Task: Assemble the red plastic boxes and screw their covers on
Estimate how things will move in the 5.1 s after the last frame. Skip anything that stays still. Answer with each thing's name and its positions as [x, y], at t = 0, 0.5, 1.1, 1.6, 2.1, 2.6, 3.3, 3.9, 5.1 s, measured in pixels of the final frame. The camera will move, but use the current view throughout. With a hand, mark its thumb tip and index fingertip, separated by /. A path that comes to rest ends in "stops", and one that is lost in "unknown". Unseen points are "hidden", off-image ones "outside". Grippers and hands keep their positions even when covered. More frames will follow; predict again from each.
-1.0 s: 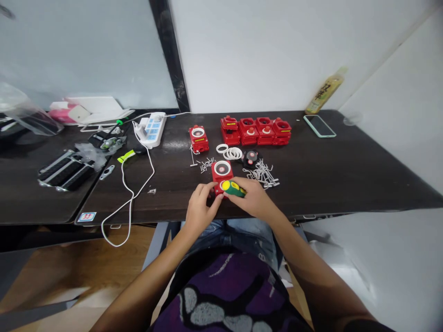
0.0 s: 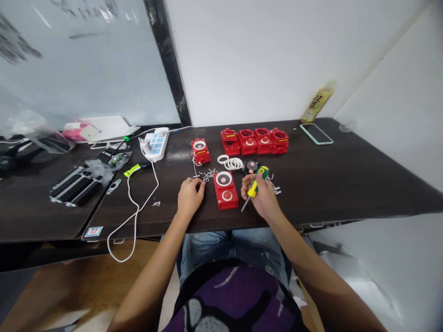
green and yellow screwdriver: [255, 186] [254, 189] [259, 190] [255, 192] [252, 189] [248, 187] [242, 182] [234, 188] [248, 182]
left hand: [202, 183]/[203, 186] [205, 180]/[203, 183] [217, 202]/[218, 205] [231, 206]/[229, 210] stops
right hand: [258, 170]/[247, 182] [261, 172]/[249, 188] [265, 176]/[255, 188] [244, 186]/[246, 191] [240, 185]/[246, 194] [235, 187]/[242, 194] [240, 173]/[236, 171] [221, 175]/[231, 192] [262, 170]/[247, 175]

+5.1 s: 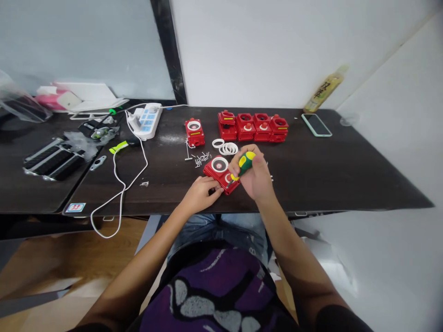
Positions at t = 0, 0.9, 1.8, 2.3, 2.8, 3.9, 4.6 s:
right hand: [259, 154]/[242, 159] [258, 160]/[248, 154] [249, 158]/[234, 157] [257, 152]/[240, 152] [248, 158]/[241, 153] [234, 164]/[238, 155] [246, 160]/[245, 142]

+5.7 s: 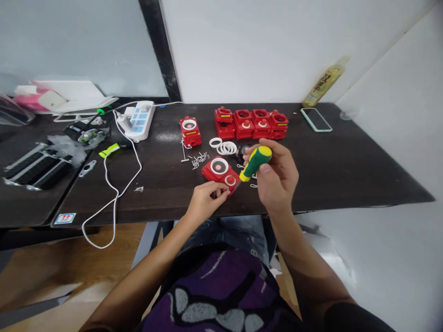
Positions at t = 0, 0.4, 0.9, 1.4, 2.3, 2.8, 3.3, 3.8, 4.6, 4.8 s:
green and yellow screwdriver: [253, 164] [267, 157] [247, 171] [234, 166] stops
red plastic box cover: [223, 173] [223, 173] [223, 173] [223, 174] [222, 174] [222, 174] [223, 175] [225, 183] [224, 184] [218, 178]
white plastic ring: [219, 166] [219, 166] [219, 166] [218, 166] [219, 166] [219, 166] [219, 166] [220, 175] [220, 179] [209, 171]
black wheel with pink center: [219, 167] [219, 167] [219, 167] [218, 167] [218, 167] [218, 167] [221, 167] [216, 177] stops
small silver screw: [228, 190] [229, 190] [228, 189] [226, 186] [205, 167] [200, 157] hidden hidden hidden hidden
left hand: [228, 191]/[228, 191] [228, 190]/[227, 192] [228, 191]/[228, 192] [227, 190]/[227, 184] [204, 168]/[205, 168] [198, 159]/[200, 159] [218, 173]/[218, 160] [216, 191]/[212, 172] [221, 197]/[221, 171] [214, 191]/[209, 163]
right hand: [260, 165]/[261, 142] [277, 153]/[277, 134] [240, 158]/[238, 153] [233, 164]/[229, 158] [232, 165]/[229, 159] [231, 168]/[228, 160] [232, 167]/[229, 159] [232, 172]/[227, 164] stops

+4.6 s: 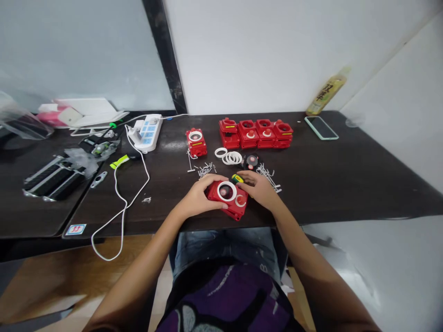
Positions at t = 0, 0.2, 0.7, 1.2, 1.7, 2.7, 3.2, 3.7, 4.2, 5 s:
red plastic box cover: [230, 196] [225, 190] [182, 180] [194, 195] [195, 196] [188, 196] [188, 196] [188, 196] [193, 194] [199, 156]
red plastic box base: [235, 212] [232, 209] [232, 200] stops
white plastic ring: [226, 191] [216, 183] [173, 174] [186, 194] [186, 196] [184, 195] [184, 195] [184, 194] [185, 194] [197, 153]
black wheel with pink center: [226, 192] [226, 192] [226, 192] [225, 192] [225, 192] [252, 161] stops
left hand: [229, 209]/[227, 182] [221, 203]/[215, 174] [174, 179]/[171, 170] [191, 202]/[181, 203] [192, 201]/[189, 197] [228, 197]/[227, 198] [220, 206]/[223, 204] [213, 192]/[215, 192] [195, 205]/[183, 185] [204, 167]/[191, 138]
right hand: [237, 184]/[235, 175] [237, 185]/[236, 174] [242, 183]/[236, 178] [224, 197]/[219, 189] [228, 192]/[224, 190] [254, 158]/[253, 158] [240, 192]/[238, 191] [251, 177]/[248, 180] [256, 156]/[255, 154] [247, 147]/[243, 148]

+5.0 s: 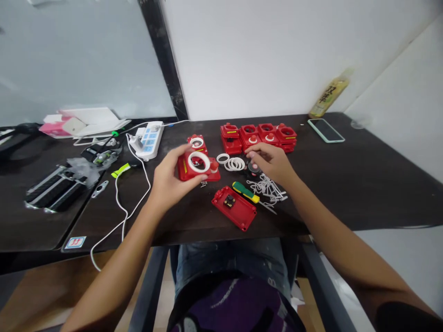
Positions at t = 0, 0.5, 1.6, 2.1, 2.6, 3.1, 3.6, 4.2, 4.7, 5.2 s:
red plastic box cover: [201, 166] [234, 154] [226, 169] [223, 173] [223, 173] [225, 171] [228, 178] [235, 183] [237, 192] [236, 202]
white plastic ring: [199, 162] [235, 153] [230, 172] [229, 179] [226, 178] [227, 175] [239, 153] [242, 162] stops
left hand: [206, 176]/[192, 146] [234, 165]/[235, 136] [227, 183]/[225, 150] [229, 191]/[225, 156] [230, 192]/[225, 155] [224, 186]/[221, 154] [226, 191]/[227, 163] [232, 193]/[237, 172] [231, 203]/[235, 173] [225, 206]/[235, 183]
right hand: [250, 154]/[246, 155] [229, 161]/[232, 150] [221, 182]/[218, 161] [226, 184]/[218, 178] [233, 183]/[226, 186] [222, 180]/[217, 162] [240, 158]/[235, 139] [237, 158]/[233, 150] [241, 218]/[240, 183] [236, 220]/[241, 195]

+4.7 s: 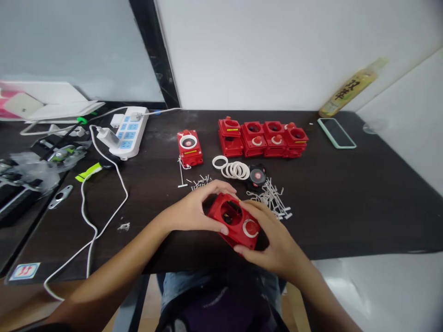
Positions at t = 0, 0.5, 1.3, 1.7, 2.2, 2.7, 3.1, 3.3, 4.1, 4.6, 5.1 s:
red plastic box cover: [237, 219] [233, 228] [233, 230] [235, 179] [204, 125] [205, 128] [200, 133] [200, 134] [205, 139] stops
red plastic box base: [234, 238] [232, 240] [230, 243] [225, 194] [203, 135] [202, 138] [198, 145] [198, 146] [205, 154] stops
red box with white ring and pull cord: [190, 148] [190, 148] [190, 148] [190, 148] [190, 148] [188, 149] [180, 147] [179, 148] [168, 148] [165, 150] [149, 166]
left hand: [229, 236]/[236, 193] [220, 235]/[234, 202] [214, 234]/[231, 205] [191, 166]/[197, 161] [174, 151]/[174, 148] [187, 159]/[187, 144] [181, 158]/[180, 144] [180, 158]/[179, 143] [176, 154]/[161, 152] [175, 154]/[155, 140] [157, 167]/[129, 146]
right hand: [239, 246]/[241, 205] [231, 244]/[240, 216] [232, 242]/[238, 213] [231, 196]/[246, 160] [202, 135]/[212, 113] [201, 134]/[213, 118] [198, 145]/[207, 125] [199, 149]/[208, 128] [228, 222]/[223, 216] [177, 226]/[176, 211] [185, 253]/[189, 254]

